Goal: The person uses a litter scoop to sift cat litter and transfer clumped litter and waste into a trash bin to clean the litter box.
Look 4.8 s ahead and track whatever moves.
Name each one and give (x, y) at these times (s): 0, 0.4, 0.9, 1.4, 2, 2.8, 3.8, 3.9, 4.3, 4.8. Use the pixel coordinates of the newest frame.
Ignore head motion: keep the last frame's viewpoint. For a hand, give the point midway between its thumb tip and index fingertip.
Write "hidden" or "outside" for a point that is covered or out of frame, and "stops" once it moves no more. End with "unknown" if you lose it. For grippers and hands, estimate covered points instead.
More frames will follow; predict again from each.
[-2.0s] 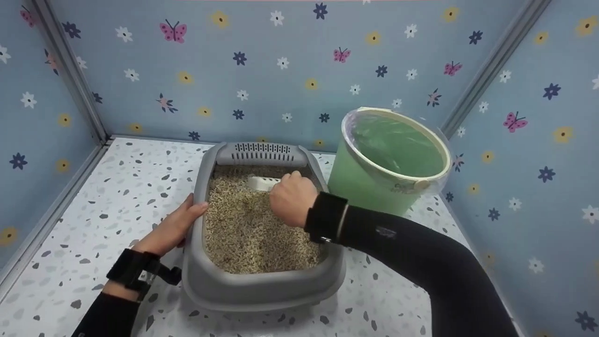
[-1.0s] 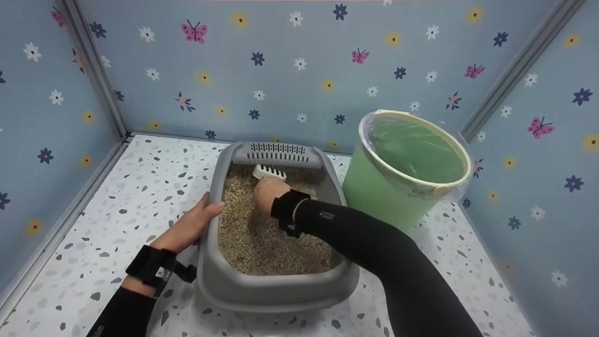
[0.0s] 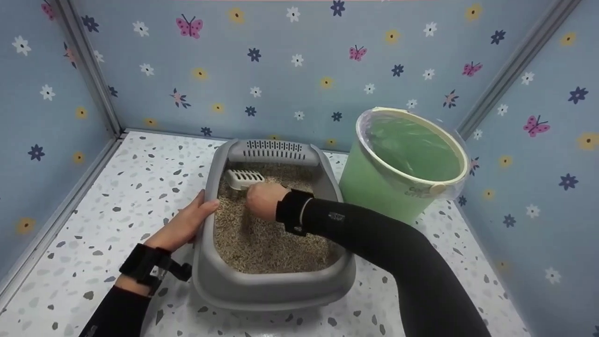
white slotted litter scoop: (244, 179) (243, 196) (275, 169) (276, 167) (265, 177) (279, 184) (263, 188) (260, 188) (252, 192) (244, 197)
right hand: (252, 199) (263, 204) (289, 182) (289, 170) (275, 167) (275, 151) (260, 156) (257, 155) (252, 157) (250, 173)

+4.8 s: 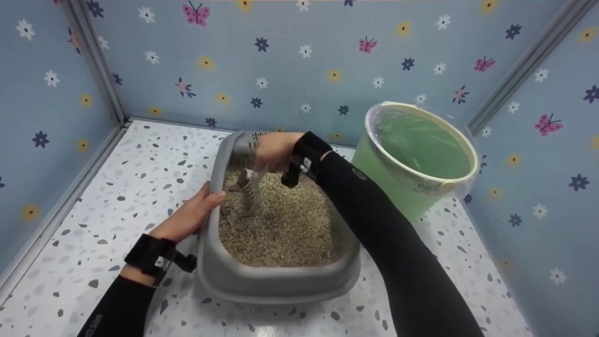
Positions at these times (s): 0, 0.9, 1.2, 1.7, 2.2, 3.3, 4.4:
white slotted litter scoop: (250, 190) (251, 224) (251, 231) (246, 215) (249, 203) (251, 213) (253, 190)
right hand: (256, 165) (276, 216) (275, 223) (277, 216) (277, 205) (275, 200) (283, 197)

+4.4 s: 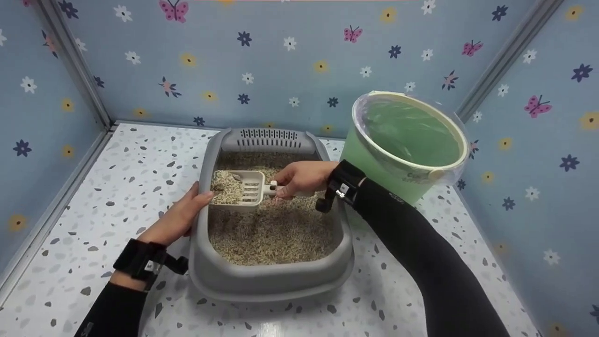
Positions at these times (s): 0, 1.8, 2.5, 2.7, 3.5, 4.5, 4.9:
white slotted litter scoop: (242, 188) hidden hidden hidden (289, 182) (322, 140) (359, 116)

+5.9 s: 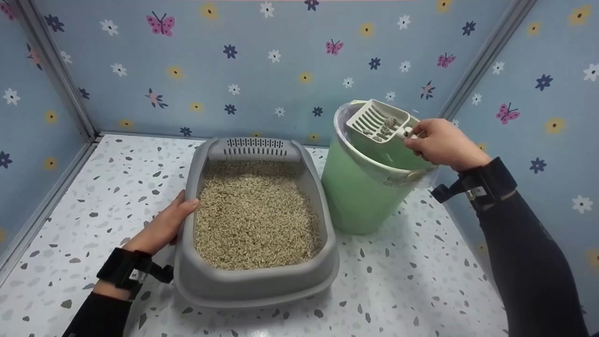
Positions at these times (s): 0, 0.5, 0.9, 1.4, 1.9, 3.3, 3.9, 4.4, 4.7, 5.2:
white slotted litter scoop: (380, 122) (380, 136) (378, 137) (356, 112) (279, 173) (259, 189) stops
gray plastic litter box: (256, 221) (256, 221) (256, 221) (256, 221) (256, 221) (256, 221) (257, 221) (250, 217) (236, 211) (237, 212)
left hand: (189, 186) (187, 185) (187, 186) (187, 185) (188, 186) (188, 186) (181, 201) (183, 205) (172, 198) (156, 213)
right hand: (397, 140) (402, 144) (407, 143) (382, 131) (301, 175) (292, 177) (324, 207) (316, 207) (307, 216) (304, 204)

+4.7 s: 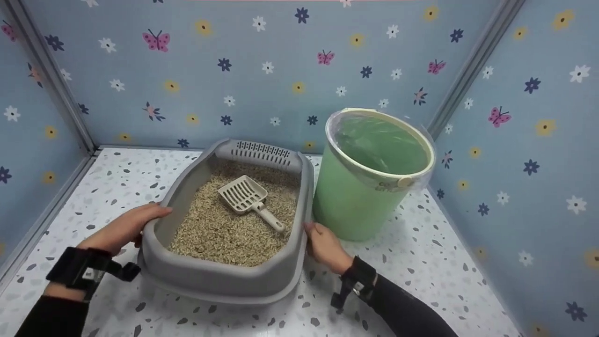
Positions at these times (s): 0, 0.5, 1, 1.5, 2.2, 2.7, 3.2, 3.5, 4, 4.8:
gray plastic litter box: (231, 220) (232, 221) (221, 215) (216, 211) (216, 211) (217, 209) (219, 202) (218, 201) (220, 196) (220, 195)
left hand: (167, 209) (152, 224) (126, 210) (121, 199) (132, 217) (132, 215) (128, 201) (128, 219) (125, 212) (130, 207)
right hand: (302, 224) (299, 212) (294, 211) (288, 221) (303, 212) (314, 210) (312, 223) (313, 221) (311, 225) (305, 220)

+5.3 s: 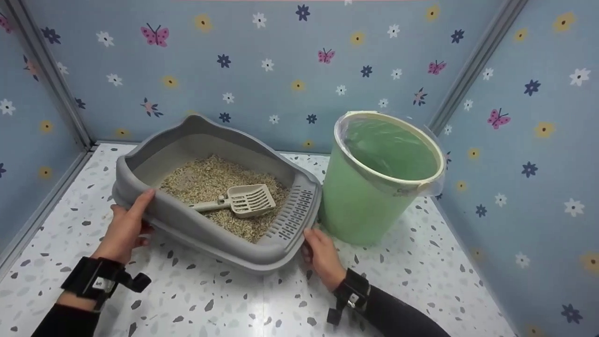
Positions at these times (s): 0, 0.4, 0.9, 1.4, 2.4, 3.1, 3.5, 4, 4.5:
gray plastic litter box: (218, 193) (219, 193) (221, 195) (222, 196) (225, 199) (230, 202) (230, 202) (237, 203) hidden
left hand: (132, 194) (145, 204) (149, 197) (163, 195) (160, 184) (160, 184) (162, 191) (170, 189) unknown
right hand: (296, 227) (304, 213) (303, 221) (306, 219) (301, 219) (299, 224) (293, 204) (299, 217) unknown

